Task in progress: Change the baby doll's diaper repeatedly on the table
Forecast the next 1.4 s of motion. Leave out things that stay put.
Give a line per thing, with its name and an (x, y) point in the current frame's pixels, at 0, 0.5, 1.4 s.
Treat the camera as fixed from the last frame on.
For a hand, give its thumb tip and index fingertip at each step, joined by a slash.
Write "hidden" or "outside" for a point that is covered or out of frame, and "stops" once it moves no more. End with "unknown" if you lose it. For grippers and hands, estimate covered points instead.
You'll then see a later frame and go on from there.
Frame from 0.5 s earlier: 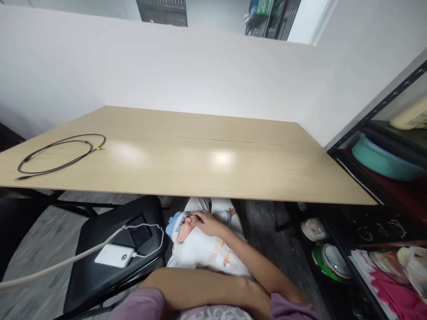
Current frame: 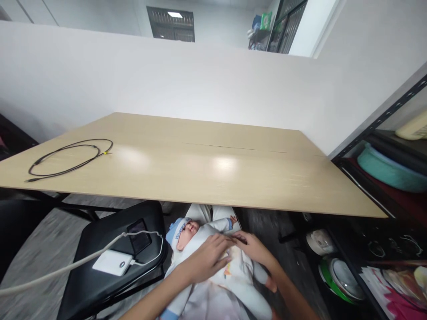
left hand: (233, 261)/(241, 250) (231, 261)/(230, 260) (224, 267)/(230, 266)

